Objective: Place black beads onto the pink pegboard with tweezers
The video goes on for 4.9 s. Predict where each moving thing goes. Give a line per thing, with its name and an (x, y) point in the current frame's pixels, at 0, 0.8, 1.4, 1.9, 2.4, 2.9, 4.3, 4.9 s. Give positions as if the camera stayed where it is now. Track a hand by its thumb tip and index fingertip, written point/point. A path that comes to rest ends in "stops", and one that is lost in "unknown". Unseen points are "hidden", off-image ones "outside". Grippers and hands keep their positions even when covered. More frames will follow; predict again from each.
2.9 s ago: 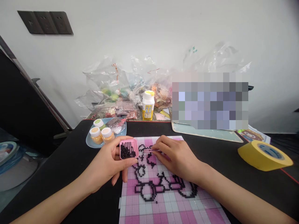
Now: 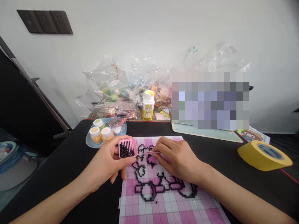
left hand: (139, 157)/(133, 141) (139, 156)/(133, 140) (139, 156)/(133, 141) (139, 156)/(133, 141) (139, 156)/(133, 141) (139, 157)/(133, 141) (142, 164)/(137, 143) (142, 163)/(137, 143)
right hand: (154, 152)/(155, 154) (154, 152)/(155, 153) (154, 152)/(155, 153) (155, 149)/(157, 152) (155, 149)/(156, 152) (155, 150)/(156, 152) (154, 153)/(148, 150) (154, 153)/(149, 151)

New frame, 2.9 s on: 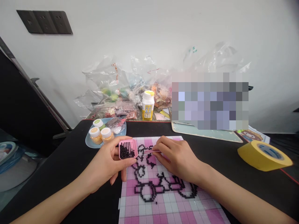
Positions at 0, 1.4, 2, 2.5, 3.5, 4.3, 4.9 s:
small pink tray of black beads: (128, 149) (131, 153) (131, 154) (128, 150) (128, 150) (131, 154) (132, 155)
left hand: (139, 157)/(133, 141) (142, 164)/(137, 143) (142, 164)/(137, 143) (139, 158)/(134, 142) (140, 159)/(134, 142) (142, 164)/(137, 143) (142, 167)/(138, 144)
right hand: (155, 150)/(155, 153) (154, 153)/(148, 151) (154, 154)/(148, 151) (157, 147)/(154, 148) (154, 150)/(156, 152) (154, 152)/(149, 150) (154, 153)/(148, 152)

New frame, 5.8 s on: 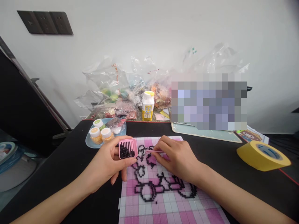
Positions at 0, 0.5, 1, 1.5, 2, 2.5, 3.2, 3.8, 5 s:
pink tweezers: (154, 151) (154, 151) (154, 151) (154, 150) (154, 150) (152, 148) (148, 154) (155, 150) (155, 151)
left hand: (139, 157)/(134, 141) (139, 156)/(133, 140) (139, 156)/(133, 140) (139, 155)/(134, 140) (139, 155)/(133, 140) (141, 160)/(135, 143) (143, 164)/(138, 143) (140, 157)/(134, 141) (140, 158)/(133, 141)
right hand: (153, 150)/(157, 152) (153, 149)/(157, 152) (154, 150)/(156, 152) (154, 149)/(157, 151) (154, 148)/(157, 151) (155, 149)/(153, 149) (153, 155)/(148, 153) (153, 149)/(159, 152) (154, 150)/(157, 152)

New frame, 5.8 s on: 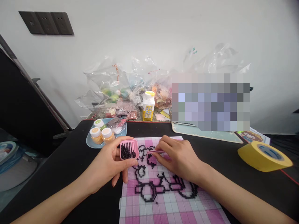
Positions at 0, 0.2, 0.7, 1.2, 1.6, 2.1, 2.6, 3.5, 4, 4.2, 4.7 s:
pink tweezers: (156, 151) (155, 151) (156, 152) (155, 151) (153, 149) (148, 152) (147, 153) (153, 151) stops
left hand: (141, 157)/(135, 141) (142, 157)/(134, 141) (141, 158)/(134, 141) (141, 159)/(134, 141) (142, 158)/(134, 141) (143, 163)/(137, 143) (143, 165)/(139, 145) (141, 158)/(134, 141) stops
right hand: (154, 150)/(158, 152) (154, 149)/(158, 152) (154, 150)/(159, 152) (154, 150)/(158, 152) (155, 149)/(156, 150) (154, 153)/(148, 151) (155, 154)/(147, 152) (155, 150)/(156, 152) stops

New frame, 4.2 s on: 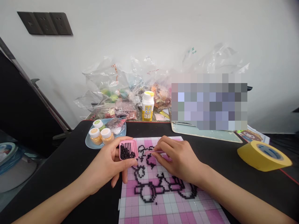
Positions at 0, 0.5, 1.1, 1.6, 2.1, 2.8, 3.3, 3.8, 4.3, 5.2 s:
small pink tray of black beads: (128, 150) (128, 149) (128, 150) (128, 151) (131, 154) (132, 156) (131, 154) (128, 149) stops
pink tweezers: (154, 151) (154, 150) (154, 153) (154, 153) (147, 154) (148, 155) (149, 150) (155, 147) (153, 149) (153, 151)
left hand: (141, 156)/(134, 141) (140, 156)/(134, 141) (141, 158)/(134, 141) (141, 158)/(134, 142) (143, 165)/(138, 144) (143, 167)/(139, 145) (143, 165)/(138, 144) (140, 155)/(133, 139) stops
right hand: (154, 151)/(157, 154) (154, 150)/(157, 152) (153, 152)/(157, 154) (153, 151)/(156, 154) (153, 155)/(148, 153) (151, 156)/(148, 155) (156, 151)/(151, 150) (156, 146)/(157, 148) (154, 149)/(155, 151) (154, 150)/(155, 153)

